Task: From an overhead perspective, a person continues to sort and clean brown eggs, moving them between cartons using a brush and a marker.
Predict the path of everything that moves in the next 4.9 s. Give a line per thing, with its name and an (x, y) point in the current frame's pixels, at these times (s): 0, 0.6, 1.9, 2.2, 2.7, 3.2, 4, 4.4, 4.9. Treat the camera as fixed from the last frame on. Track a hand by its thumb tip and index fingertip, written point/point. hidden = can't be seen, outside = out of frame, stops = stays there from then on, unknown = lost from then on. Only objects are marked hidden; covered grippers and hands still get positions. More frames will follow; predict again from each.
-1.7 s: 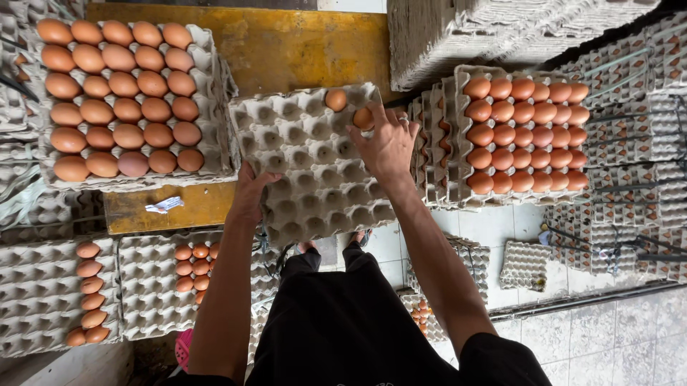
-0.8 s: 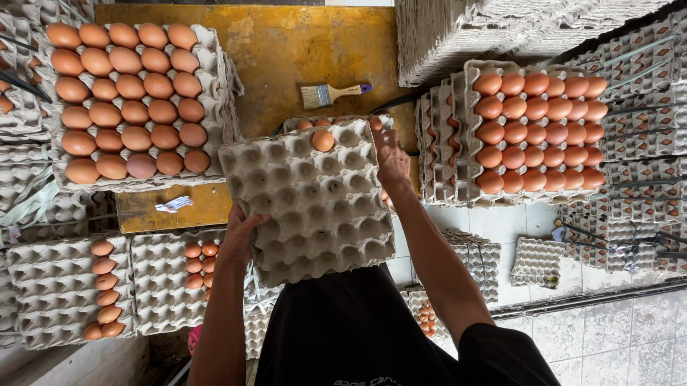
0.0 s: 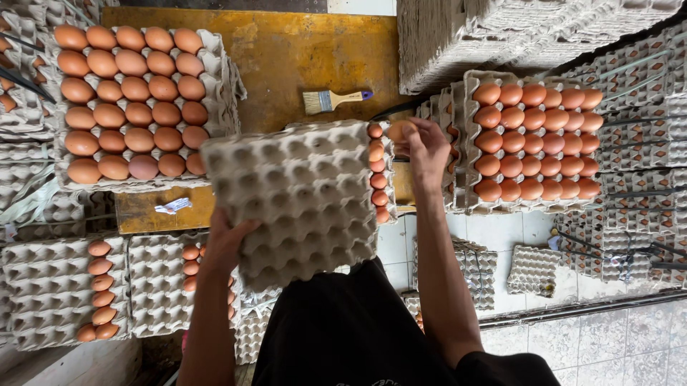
grey cardboard egg tray: (292, 202) (267, 204) outside (327, 22) (330, 33) (327, 23) (344, 172) (374, 192) (396, 188)
brown egg: (399, 132) (376, 149) (352, 154) (352, 154) (352, 154) (352, 154) hidden hidden hidden
left hand: (260, 224)/(245, 198) (231, 234)/(214, 207) (285, 192)/(282, 182) (289, 184)/(290, 179) (295, 180)/(298, 175) (289, 201)/(295, 196) (294, 188)/(284, 159) (328, 204)/(320, 179) (353, 211)/(341, 185)
right hand: (406, 132)/(404, 124) (356, 168)/(355, 156) (342, 46)/(321, 2) (346, 62)/(321, 30) (361, 61)/(322, 40) (366, 55)/(332, 17) (415, 167)/(417, 150) (499, 17)/outside (519, 10)/outside

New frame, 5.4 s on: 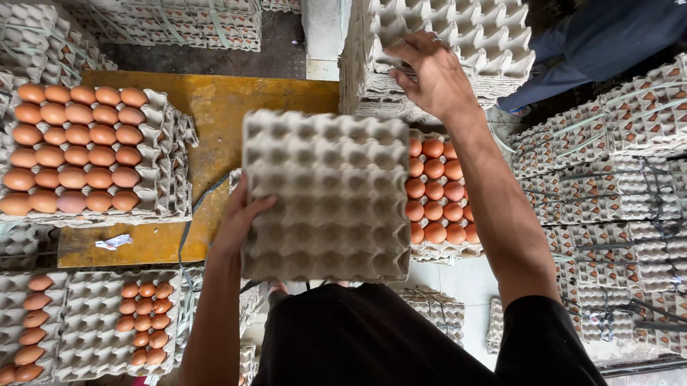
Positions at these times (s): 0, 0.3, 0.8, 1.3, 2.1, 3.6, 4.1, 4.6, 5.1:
grey cardboard egg tray: (325, 196) (360, 173) (342, 206) (344, 184) (348, 195) (348, 190) (346, 190) (348, 186) (345, 184)
left hand: (276, 199)/(265, 171) (333, 157)/(323, 106) (333, 172)/(364, 114) (355, 153)/(382, 77) (362, 161)/(382, 82) (357, 151)/(385, 72) stops
right hand: (396, 72)/(388, 50) (399, 78)/(388, 45) (400, 76)/(391, 35) (396, 78)/(391, 35) (395, 75)/(392, 36) (398, 72)/(391, 39) (395, 79)/(389, 40) (398, 59)/(410, 26) (404, 44)/(402, 10)

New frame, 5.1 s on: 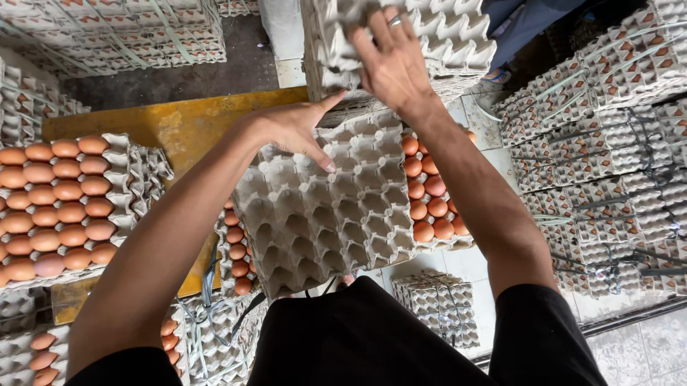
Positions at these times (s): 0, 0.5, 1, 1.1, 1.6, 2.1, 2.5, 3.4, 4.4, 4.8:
grey cardboard egg tray: (324, 202) (327, 204) (324, 204) (322, 209) (332, 58) (355, 67) (385, 79) hidden hidden hidden
grey cardboard egg tray: (413, 24) (437, 20) (604, 29) (593, 59) (635, 192) (436, 201) (232, 220) (433, 185) (475, 227) (440, 181)
left hand: (331, 170)/(342, 89) (334, 169)/(344, 90) (331, 176)/(351, 104) (322, 185)/(338, 107) (224, 4)/outside unknown
right hand: (358, 51)/(347, 18) (409, 36)/outside outside/(652, 49) (646, 52)/(680, 39) (619, 295)/(627, 289) (453, 365)/(446, 353) (268, 384)/(246, 356) (516, 173)/(511, 170) (490, 155)/(476, 144) (521, 140)/(533, 102)

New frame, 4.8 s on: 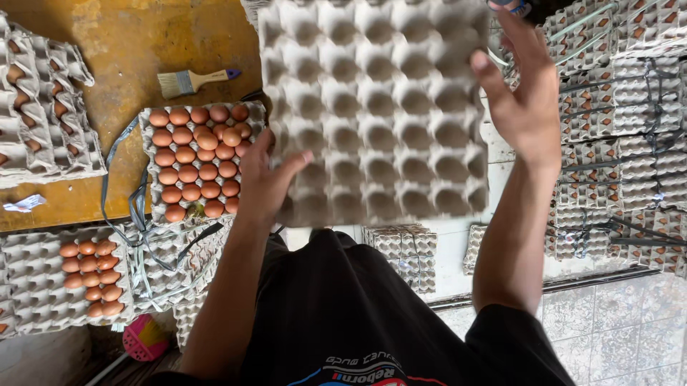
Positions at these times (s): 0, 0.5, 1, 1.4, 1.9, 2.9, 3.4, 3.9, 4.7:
grey cardboard egg tray: (374, 109) (369, 99) (366, 105) (367, 92) (369, 105) stops
brown egg: (231, 136) (231, 136) (231, 136) (231, 136) (231, 136) (257, 173) (458, 32) (427, 34) (433, 36)
brown egg: (207, 139) (207, 139) (207, 139) (207, 139) (207, 139) (201, 141) (384, 44) (406, 36) (406, 36)
left hand: (310, 154)/(295, 123) (313, 136)/(278, 104) (331, 132)/(292, 86) (356, 156)/(335, 108) (216, 165)/(200, 136) (199, 129)/(217, 136) (389, 66)/(383, 32) (391, 50)/(402, 21) (351, 87)/(343, 52)
right hand: (469, 55)/(496, 2) (447, 112)/(465, 69) (420, 117)/(447, 79) (369, 132)/(386, 84) (216, 188)/(205, 162) (279, 152)/(247, 159) (450, 44)/(469, 14) (438, 45)/(427, 37) (430, 57)/outside

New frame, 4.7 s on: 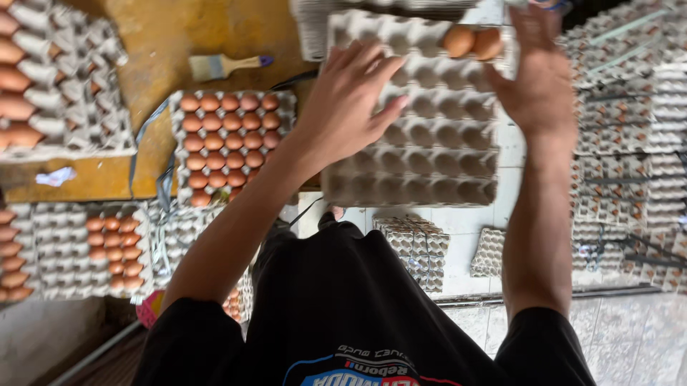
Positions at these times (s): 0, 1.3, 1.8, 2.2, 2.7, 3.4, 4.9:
left hand: (401, 95)/(397, 59) (199, 203)/(201, 195) (204, 202)/(207, 194) stops
right hand: (484, 67)/(507, 4) (247, 205)/(242, 193) (244, 205)/(239, 194) (239, 201)/(238, 195) stops

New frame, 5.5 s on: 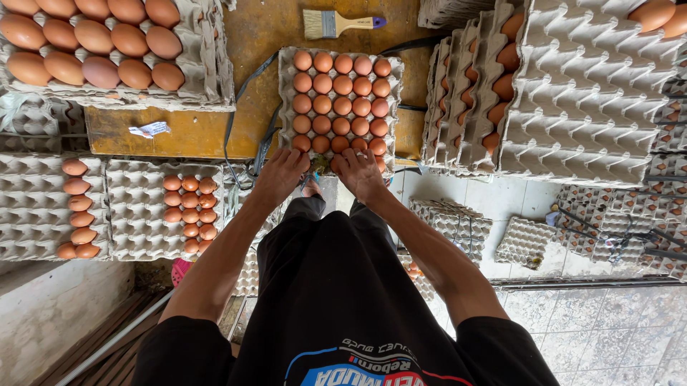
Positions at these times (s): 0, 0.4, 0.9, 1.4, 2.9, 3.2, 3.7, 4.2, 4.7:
brown egg: hidden (297, 164) (283, 159) (277, 159) (300, 148) (299, 147) (356, 149) (499, 155) (634, 53)
left hand: (300, 163)/(308, 158) (303, 167)/(303, 162) (292, 166)/(280, 153) (285, 168)/(272, 151) (302, 154)/(292, 142) (300, 153)/(291, 142) (356, 180)/(358, 123) (490, 182)/(505, 121) (624, 85)/(633, 38)
right hand: (337, 164)/(338, 158) (337, 166)/(339, 159) (336, 167)/(338, 159) (336, 168)/(336, 159) (336, 165)/(340, 160) (342, 175)/(342, 158) (392, 151)/(392, 164) (455, 165)/(454, 180) (635, 146)/(601, 178)

